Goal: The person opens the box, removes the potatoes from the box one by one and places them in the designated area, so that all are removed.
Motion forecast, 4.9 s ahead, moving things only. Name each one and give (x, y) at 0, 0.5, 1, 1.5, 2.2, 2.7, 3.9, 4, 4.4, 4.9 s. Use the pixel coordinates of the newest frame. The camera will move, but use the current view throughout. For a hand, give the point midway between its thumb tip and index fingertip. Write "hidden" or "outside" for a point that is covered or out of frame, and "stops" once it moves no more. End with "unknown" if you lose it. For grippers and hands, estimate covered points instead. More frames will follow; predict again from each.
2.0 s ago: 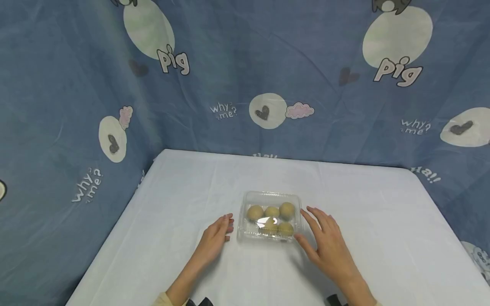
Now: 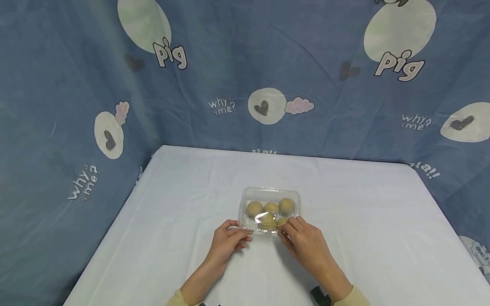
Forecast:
right hand: (274, 230) (274, 230) (274, 230) (274, 231) (274, 230) (276, 228) (286, 212) (291, 209) (292, 198) (301, 202)

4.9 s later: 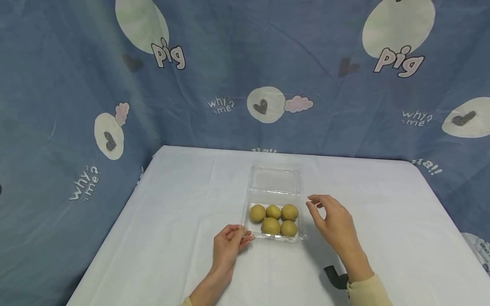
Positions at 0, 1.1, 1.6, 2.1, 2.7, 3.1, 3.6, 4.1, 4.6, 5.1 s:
left hand: (238, 228) (239, 212) stops
right hand: (300, 201) (295, 209) (295, 207) (285, 214) (276, 223) (280, 226) (281, 226) (275, 227) (274, 226) (273, 223)

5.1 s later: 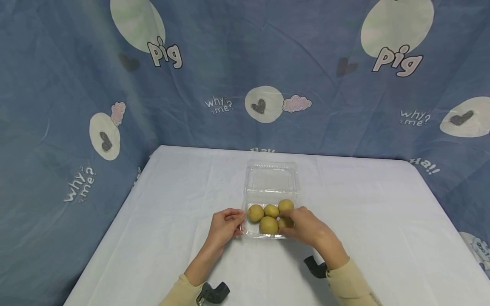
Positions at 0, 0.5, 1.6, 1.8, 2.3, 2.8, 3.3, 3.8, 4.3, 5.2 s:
small yellow potato: (284, 224) (286, 221) (300, 213) (303, 212) (310, 210) (318, 208) (324, 207) (333, 208) (340, 208) (343, 209)
right hand: (272, 224) (275, 219) (290, 212) (294, 210) (301, 208) (310, 206) (315, 205) (325, 205) (331, 207) (334, 206)

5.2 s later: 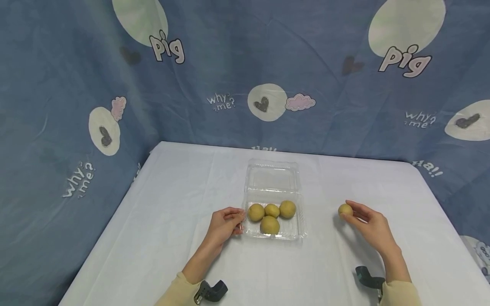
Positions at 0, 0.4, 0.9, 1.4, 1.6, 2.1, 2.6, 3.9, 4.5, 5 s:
right hand: (336, 207) (336, 209) (335, 208) (333, 207) (332, 206) (332, 206) (334, 208) (343, 214) (335, 216) (326, 213)

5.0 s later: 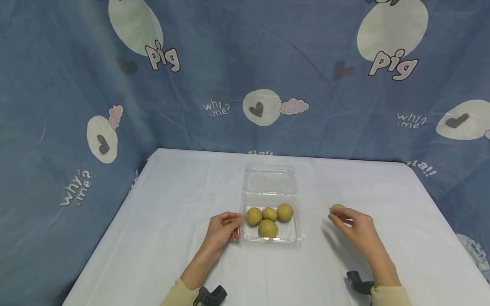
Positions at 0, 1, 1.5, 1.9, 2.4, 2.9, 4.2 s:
right hand: (323, 214) (313, 209) (305, 209) (299, 208) (295, 208) (288, 211) (279, 212)

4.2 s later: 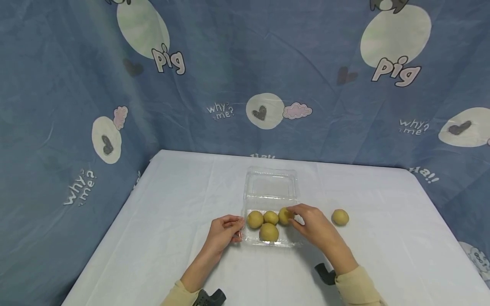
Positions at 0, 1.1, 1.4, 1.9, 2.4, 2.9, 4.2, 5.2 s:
right hand: (280, 215) (277, 217) (276, 218) (274, 221) (274, 221) (273, 223) (276, 221) (285, 215)

